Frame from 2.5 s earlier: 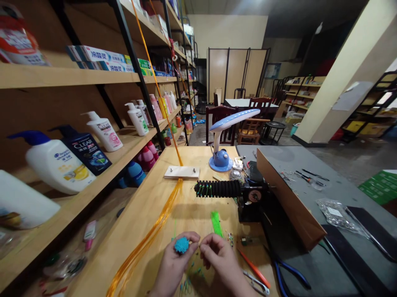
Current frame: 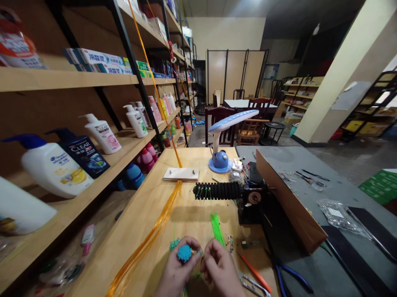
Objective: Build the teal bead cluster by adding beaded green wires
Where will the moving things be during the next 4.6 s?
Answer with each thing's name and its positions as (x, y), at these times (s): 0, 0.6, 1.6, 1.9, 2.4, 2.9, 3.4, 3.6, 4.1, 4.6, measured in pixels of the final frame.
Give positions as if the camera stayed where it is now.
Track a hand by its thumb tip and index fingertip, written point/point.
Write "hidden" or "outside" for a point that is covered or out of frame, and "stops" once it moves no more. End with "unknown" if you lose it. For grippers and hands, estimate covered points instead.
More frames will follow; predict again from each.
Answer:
teal bead cluster: (184, 253) (183, 250) (184, 251) (184, 254) (185, 254) (187, 255) (192, 260) (189, 258) (187, 253) (185, 251)
left hand: (201, 250)/(197, 250) (198, 250)/(196, 248) (201, 251)/(195, 251) (198, 250)/(195, 250) (198, 250)/(196, 249) (199, 251)/(197, 248) (193, 258)/(199, 242) (196, 253)/(199, 246) (197, 248)/(195, 249) (198, 244)/(190, 229)
right hand: (200, 250)/(205, 259) (199, 254)/(204, 262) (194, 252)/(202, 253) (193, 254)/(202, 259) (202, 258)/(203, 263) (204, 257)/(202, 263) (201, 251)/(202, 259) (202, 252)/(202, 260) (202, 254)/(199, 262) (204, 250)/(201, 260)

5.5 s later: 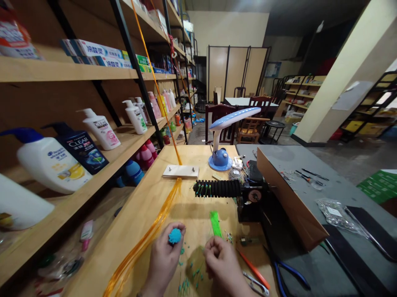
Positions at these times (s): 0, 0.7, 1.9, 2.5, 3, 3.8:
teal bead cluster: (175, 236) (182, 243) (180, 250) (181, 252) (192, 258) (189, 247)
left hand: (184, 232)/(184, 230) (199, 243)/(194, 237) (195, 245)/(196, 239) (198, 247)/(196, 251) (205, 252)/(208, 251) (205, 245)/(201, 250)
right hand: (201, 250)/(206, 253) (199, 248)/(200, 239) (204, 238)/(204, 243) (218, 238)/(216, 246) (204, 245)/(206, 256) (202, 244)/(204, 252)

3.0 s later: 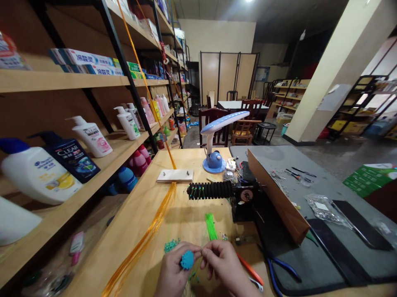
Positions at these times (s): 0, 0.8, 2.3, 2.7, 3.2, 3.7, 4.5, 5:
teal bead cluster: (187, 260) (184, 249) (184, 246) (183, 245) (183, 246) (185, 249) (185, 248) (186, 238)
orange-handled tool: (250, 270) (250, 270) (243, 243) (223, 246) (206, 246) (206, 249) (204, 246) hidden
left hand: (200, 253)/(203, 252) (199, 246)/(196, 252) (199, 241)/(195, 248) (198, 239)/(196, 245) (199, 241)/(196, 247) (200, 244)/(198, 247) (200, 243)/(197, 247) (199, 236)/(195, 245)
right hand: (198, 246)/(201, 257) (197, 246)/(200, 254) (244, 243)/(243, 242) (225, 249)/(225, 262) (206, 247)/(199, 241) (207, 252)/(199, 248) (204, 250)/(197, 242) (207, 249)/(198, 247)

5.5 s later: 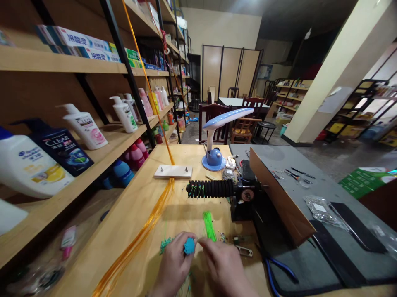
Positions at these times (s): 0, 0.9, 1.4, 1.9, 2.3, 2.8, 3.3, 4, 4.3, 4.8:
teal bead cluster: (189, 246) (187, 243) (186, 246) (191, 256) (190, 266) (188, 260) (188, 260) (188, 252) stops
orange-handled tool: hidden (207, 249) (212, 254) (222, 276) (223, 288) (219, 271) (240, 289) stops
blue-handled pliers: (274, 266) (274, 266) (274, 266) (274, 266) (274, 266) (274, 266) (274, 266) (241, 270) (220, 271) (220, 273)
left hand: (194, 243)/(198, 243) (199, 240)/(196, 249) (200, 244)/(197, 251) (204, 257)/(206, 247) (205, 265)/(205, 270) (206, 258)/(202, 269) (204, 257)/(198, 268) (206, 249)/(202, 263) (207, 250)/(203, 261) (209, 256)/(202, 262)
right hand: (206, 249)/(197, 244) (207, 250)/(205, 258) (207, 251)/(203, 257) (214, 260)/(212, 267) (213, 266)/(211, 274) (214, 261)/(211, 271) (233, 272)/(230, 262) (241, 279)/(239, 262) (223, 290)/(217, 269) (222, 289)/(215, 274)

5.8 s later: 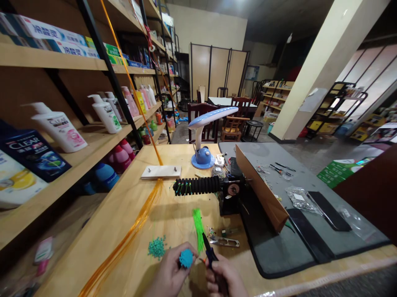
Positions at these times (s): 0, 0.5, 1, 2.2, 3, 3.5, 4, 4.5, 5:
teal bead cluster: (186, 259) (194, 264) (186, 261) (180, 255) (181, 260) (181, 260) (182, 259) (185, 251) (192, 256)
blue-handled pliers: (213, 259) (225, 267) (257, 252) stops
metal thread snips: (226, 242) (226, 242) (226, 242) (202, 255) (204, 256) (234, 259) (235, 259) (239, 263) (239, 263)
small lighter: (230, 232) (230, 232) (230, 232) (230, 232) (230, 232) (230, 232) (230, 232) (225, 225) (211, 250)
left hand: (197, 255)/(197, 264) (205, 261)/(208, 254) (202, 254)/(198, 263) (194, 248)/(193, 256) (197, 252)/(194, 263) (195, 251)/(194, 259) (196, 251)/(194, 257) (195, 244)/(196, 248) (196, 252)/(203, 248)
right hand: (210, 263)/(209, 265) (219, 277)/(218, 272) (255, 251)/(255, 241) (203, 258)/(199, 263) (204, 251)/(201, 265) (231, 257)/(232, 260) (233, 257)/(236, 263) (225, 229)/(220, 223) (211, 229)/(204, 258)

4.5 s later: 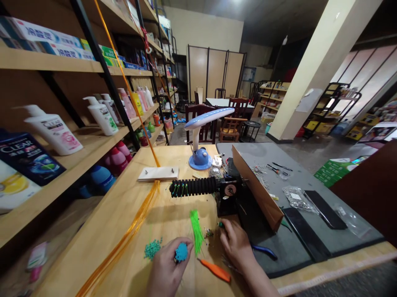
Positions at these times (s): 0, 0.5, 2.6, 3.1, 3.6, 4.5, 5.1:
teal bead cluster: (181, 252) (189, 258) hidden (179, 255) (173, 255) (171, 254) (171, 253)
small lighter: (222, 225) (207, 251) (223, 228) (226, 225) stops
right hand: (222, 229)/(217, 223) (208, 230)/(201, 260) (223, 231)/(223, 224) (194, 245)/(187, 245) (198, 249)/(192, 248) (192, 251)/(187, 252) (190, 250)/(187, 253)

